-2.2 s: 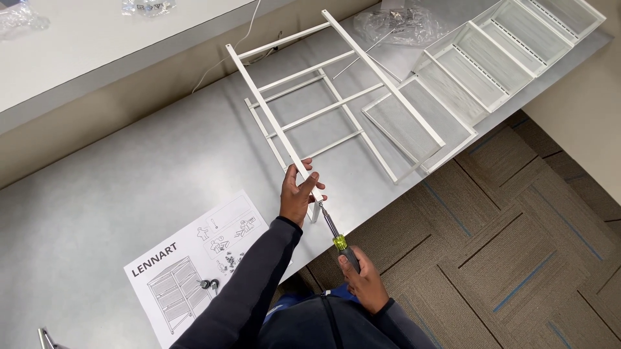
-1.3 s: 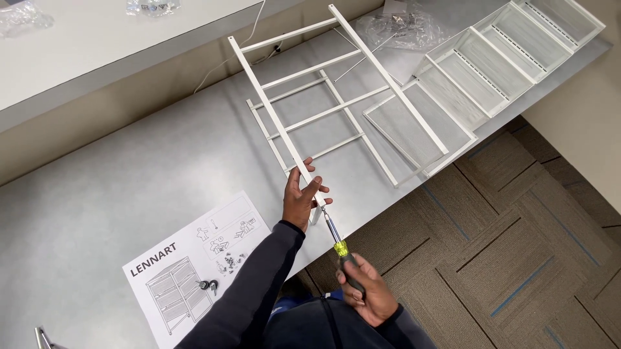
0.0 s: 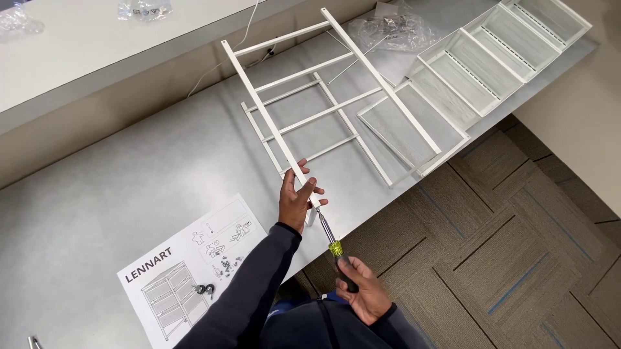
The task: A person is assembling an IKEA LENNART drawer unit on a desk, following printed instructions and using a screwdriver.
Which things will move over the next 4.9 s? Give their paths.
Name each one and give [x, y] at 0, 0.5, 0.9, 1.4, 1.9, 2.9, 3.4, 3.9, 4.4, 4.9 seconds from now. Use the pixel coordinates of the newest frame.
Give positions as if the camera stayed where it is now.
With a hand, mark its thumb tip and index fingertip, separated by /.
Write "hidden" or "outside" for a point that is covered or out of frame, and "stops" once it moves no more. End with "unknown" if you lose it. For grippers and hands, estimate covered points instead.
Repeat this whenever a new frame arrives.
left hand: [315, 179]/[309, 175] [313, 177]/[308, 174] [312, 177]/[307, 175] [312, 178]/[309, 174] [312, 177]/[308, 172] [315, 177]/[311, 173] [314, 177]/[307, 162] [314, 177]/[310, 173] [313, 174]/[309, 171] [315, 174]/[310, 167]
right hand: [345, 260]/[341, 264] [348, 255]/[330, 262] [342, 261]/[340, 264] [349, 254]/[330, 264] [338, 263]/[343, 253] [337, 262]/[337, 254] [338, 264]/[347, 245] [339, 260]/[343, 242] [341, 252]/[336, 242] [345, 245]/[333, 241]

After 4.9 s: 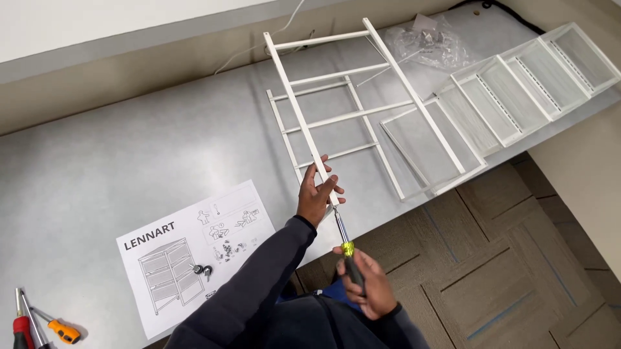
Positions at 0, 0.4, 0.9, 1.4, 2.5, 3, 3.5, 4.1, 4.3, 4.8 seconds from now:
screwdriver with black and yellow-green handle: [347, 249] [348, 250] [343, 242] [342, 244] [344, 241] [343, 265] [350, 274] [363, 277] [388, 264] [485, 248]
left hand: [336, 177]/[331, 169] [336, 177]/[331, 171] [333, 172]/[329, 166] [332, 171]/[328, 166] [328, 170]/[323, 159] [224, 257]/[223, 251] [227, 252]/[229, 251] [258, 243]/[264, 241] [336, 235]/[337, 234] [443, 211]/[440, 205]
right hand: [354, 253]/[342, 247] [347, 253]/[341, 248] [341, 247]/[334, 233] [343, 238]/[327, 235] [343, 235]/[324, 226] [335, 273]/[332, 259] [343, 280]/[344, 264] [362, 286]/[360, 268] [385, 275]/[384, 254] [483, 255]/[480, 235]

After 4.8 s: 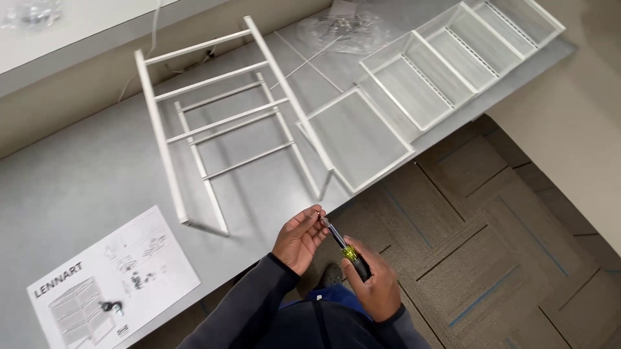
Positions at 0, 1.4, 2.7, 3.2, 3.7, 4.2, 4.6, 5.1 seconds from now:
screwdriver with black and yellow-green handle: [349, 253] [347, 210] [349, 193] [350, 198] stops
white metal drawer unit frame: [231, 133] [231, 133] [223, 118] [221, 118] [223, 119] stops
small metal screw: [321, 216] [326, 173] [332, 159] [331, 163] stops
left hand: [315, 216]/[319, 209] [326, 176]/[319, 171] [333, 140]/[327, 134] [333, 147]/[328, 139] [334, 148]/[330, 141] stops
right hand: [345, 261]/[346, 239] [344, 214]/[345, 206] [354, 201]/[347, 195] [357, 209]/[355, 208] [368, 209]/[352, 212] [362, 210]/[347, 216] [354, 215]/[359, 208] [357, 217]/[351, 212]

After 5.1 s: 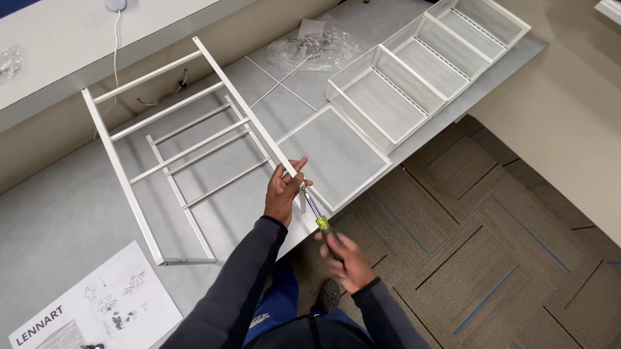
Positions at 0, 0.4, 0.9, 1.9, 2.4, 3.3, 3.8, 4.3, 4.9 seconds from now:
screwdriver with black and yellow-green handle: [323, 224] [323, 222] [319, 223] [323, 220] [322, 220] [319, 222] [318, 224] [292, 258] [159, 232]
left hand: [301, 173]/[297, 166] [301, 172]/[297, 165] [301, 171]/[297, 164] [299, 172]/[296, 164] [300, 172]/[298, 163] [297, 174]/[296, 165] [300, 172]/[296, 159] [279, 239]/[278, 233] [203, 261]/[211, 258]
right hand: [329, 238]/[324, 232] [334, 231]/[321, 228] [324, 234]/[318, 224] [322, 232]/[321, 220] [317, 230]/[321, 219] [314, 229]/[315, 215] [324, 221]/[301, 221] [275, 257]/[282, 268] [143, 247]/[154, 247]

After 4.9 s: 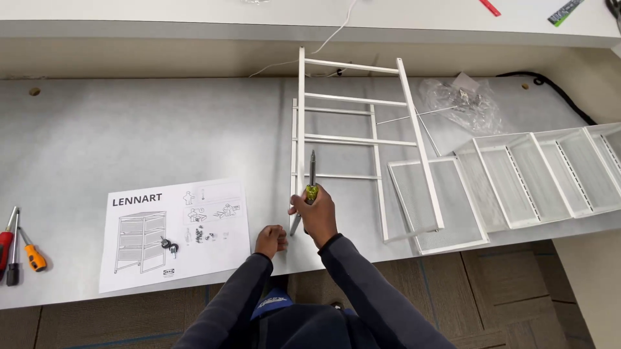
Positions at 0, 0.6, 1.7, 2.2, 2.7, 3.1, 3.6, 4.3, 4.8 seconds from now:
screwdriver with black and yellow-green handle: [311, 192] [419, 228] hidden hidden hidden hidden [351, 323] [311, 314] [290, 302]
white metal drawer unit frame: [355, 150] [371, 169] [364, 155] [349, 146] [344, 153] [337, 157] stops
left hand: [279, 227]/[284, 228] [282, 223]/[285, 236] [481, 245]/[469, 238] [435, 213]/[432, 215] [433, 204]/[430, 206] [417, 268]/[415, 243] [216, 251]/[214, 248] [212, 239]/[211, 231] [266, 261]/[271, 260]
right hand: [292, 196]/[301, 202] [379, 224]/[401, 232] unknown

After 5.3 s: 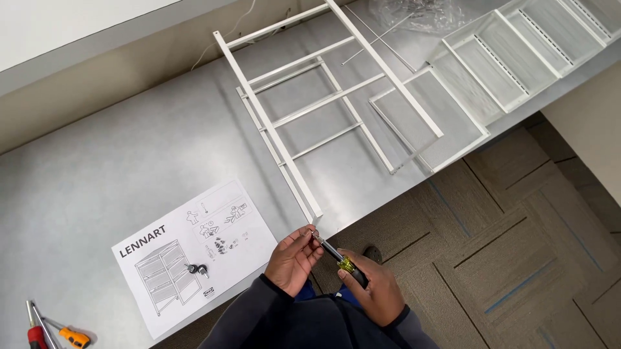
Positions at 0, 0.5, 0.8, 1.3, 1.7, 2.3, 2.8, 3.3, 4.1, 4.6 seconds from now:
screwdriver with black and yellow-green handle: [346, 265] [344, 266] [340, 265] [334, 257] [329, 253] [332, 251] [340, 250] stops
white metal drawer unit frame: [316, 111] [316, 111] [316, 111] [316, 111] [316, 111] [317, 103] [321, 99] stops
small metal screw: [316, 236] [323, 227] [318, 228] [314, 218] [307, 213] [312, 208] [320, 210] stops
left hand: [309, 233]/[313, 227] [319, 228]/[322, 222] [317, 225]/[308, 227] [313, 219]/[305, 210] [300, 213]/[298, 203] [314, 189]/[311, 174] [320, 191]/[316, 174] stops
right hand: [340, 273]/[337, 251] [343, 269]/[343, 275] [339, 269]/[338, 273] [336, 262]/[328, 264] [322, 271]/[328, 246] [330, 269]/[333, 247] [340, 266]/[342, 256] [350, 260]/[338, 264] [348, 267]/[350, 265] [357, 266]/[343, 262]

